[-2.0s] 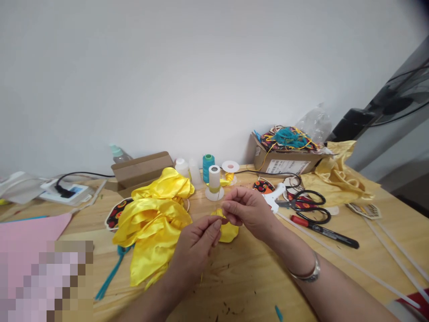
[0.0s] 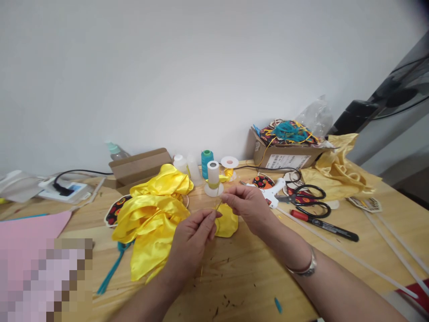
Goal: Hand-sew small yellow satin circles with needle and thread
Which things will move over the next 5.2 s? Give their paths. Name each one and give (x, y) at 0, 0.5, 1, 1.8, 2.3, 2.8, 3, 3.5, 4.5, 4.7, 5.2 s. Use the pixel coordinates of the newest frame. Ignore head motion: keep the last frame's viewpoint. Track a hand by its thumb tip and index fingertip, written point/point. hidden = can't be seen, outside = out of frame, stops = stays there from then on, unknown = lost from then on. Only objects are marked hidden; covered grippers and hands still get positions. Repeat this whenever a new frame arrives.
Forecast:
needle with yellow thread: (219, 205) (230, 194) (220, 209) (213, 214) (215, 207) (216, 204) (215, 206) (211, 209) (210, 204) (210, 203) (211, 207)
left hand: (216, 213)/(220, 216) (213, 211)/(220, 218) (211, 212)/(218, 219) (211, 213)/(221, 227) (211, 210)/(217, 211) (213, 210)/(217, 213) (214, 211)/(219, 210) (215, 213)/(223, 208) (206, 206)/(216, 206) (204, 204)/(210, 203) (211, 208)/(213, 206)
right hand: (220, 195)/(223, 200) (248, 170)/(252, 179) (240, 189)/(242, 198) (219, 212)/(218, 220) (223, 202)/(223, 209) (221, 199)/(221, 204) (218, 203)/(217, 209) (215, 208)/(214, 215) (219, 205)/(214, 209) (219, 204)/(215, 209) (217, 208)/(213, 214)

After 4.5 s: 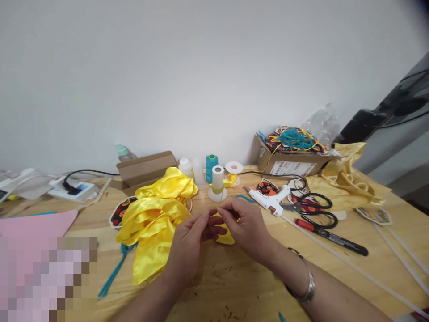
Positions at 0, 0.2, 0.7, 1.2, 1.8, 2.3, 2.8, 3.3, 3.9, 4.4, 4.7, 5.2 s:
needle with yellow thread: (214, 209) (214, 208) (215, 212) (213, 213) (213, 213) (214, 214) (213, 213) (210, 213) (216, 212) (218, 215) (223, 213) (226, 212)
left hand: (210, 211)/(220, 212) (209, 209)/(214, 208) (215, 213)/(218, 212) (215, 215)/(223, 217) (215, 213)/(219, 214) (215, 216)/(222, 213) (216, 213)/(224, 217) (214, 212)/(219, 220) (216, 212)/(224, 221) (219, 217)/(228, 227) (221, 218)/(226, 231) (211, 216)/(214, 200)
right hand: (223, 210)/(219, 215) (224, 209)/(220, 214) (221, 213)/(217, 219) (219, 217)/(216, 223) (219, 216)/(217, 221) (221, 225)/(217, 225) (219, 225)/(215, 227) (215, 228)/(211, 221) (218, 212)/(214, 212) (220, 213)/(220, 219) (226, 204)/(228, 210) (235, 197)/(234, 204)

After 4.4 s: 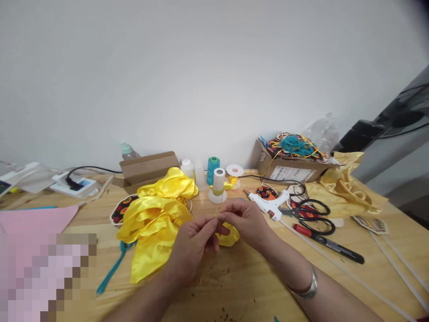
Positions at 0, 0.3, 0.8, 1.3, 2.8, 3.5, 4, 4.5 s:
needle with yellow thread: (219, 216) (223, 215) (227, 213) (221, 220) (226, 220) (215, 229) (215, 235) (215, 232)
left hand: (220, 218)/(228, 229) (222, 219)/(226, 232) (212, 217)/(215, 201) (221, 224)/(228, 227) (225, 223)/(234, 237) (220, 221)/(217, 223) stops
right hand: (220, 215)/(221, 220) (227, 206)/(229, 212) (237, 199)/(235, 206) (225, 214)/(223, 221) (232, 205)/(232, 212) (221, 251)/(223, 258) (223, 272)/(227, 289) (224, 271)/(224, 291)

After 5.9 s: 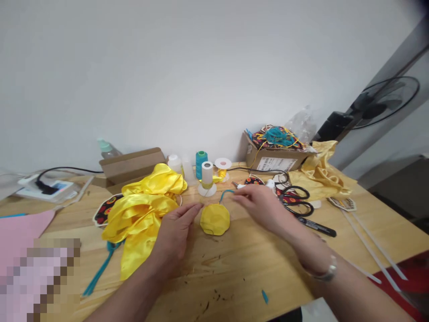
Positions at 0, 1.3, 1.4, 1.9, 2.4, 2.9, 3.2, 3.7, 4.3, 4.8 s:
black-handled scissors: (292, 200) (247, 218) (242, 214) (229, 212) (228, 211) (228, 210) (239, 210) (236, 219) stops
right hand: (235, 196)/(236, 204) (235, 212)/(237, 235) (230, 204)/(235, 233) (212, 206)/(224, 228) (213, 205)/(222, 224) (213, 208)/(232, 219) (231, 201)/(237, 227) (228, 199)/(230, 237) (233, 199)/(232, 239) (231, 203)/(234, 236)

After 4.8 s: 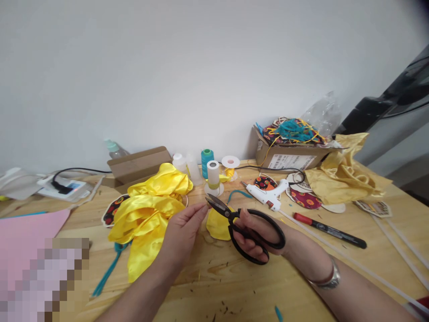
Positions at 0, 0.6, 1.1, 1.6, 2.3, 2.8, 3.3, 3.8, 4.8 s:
black-handled scissors: (245, 226) (254, 252) (267, 250) (337, 213) (321, 206) stops
needle with yellow thread: (206, 209) (199, 208) (195, 207) (196, 207) (196, 210) (198, 222) (206, 206) (211, 203) (221, 222)
left hand: (211, 206)/(214, 206) (202, 202)/(203, 200) (198, 199)/(199, 197) (200, 201)/(200, 199) (197, 201)/(200, 200) (195, 202)/(199, 200) (189, 201)/(192, 202) (191, 202)/(194, 201) (222, 223)/(227, 231)
right hand: (239, 209)/(242, 244) (250, 265)/(260, 262) (287, 248)/(275, 253) (341, 211)/(346, 216) (189, 246)/(188, 216) (205, 236)/(198, 240) (225, 211)/(228, 218) (233, 198)/(239, 207) (227, 219)/(226, 223)

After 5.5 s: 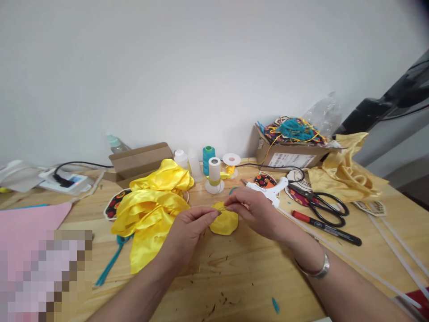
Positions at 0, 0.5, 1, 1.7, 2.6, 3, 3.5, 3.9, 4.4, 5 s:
left hand: (220, 212)/(222, 213) (218, 209)/(219, 209) (221, 212)/(223, 212) (226, 221)/(230, 221) (219, 211)/(222, 213) (215, 208)/(222, 214) (220, 213)/(222, 215) (217, 211)/(219, 212) (215, 212)/(218, 214) (216, 212)/(221, 215)
right hand: (229, 204)/(226, 209) (226, 208)/(223, 208) (226, 206)/(223, 209) (225, 211)/(224, 216) (221, 212)/(216, 211) (224, 207)/(222, 214) (225, 207)/(223, 214) (223, 212)/(214, 210) (223, 208)/(221, 211) (224, 206)/(221, 209)

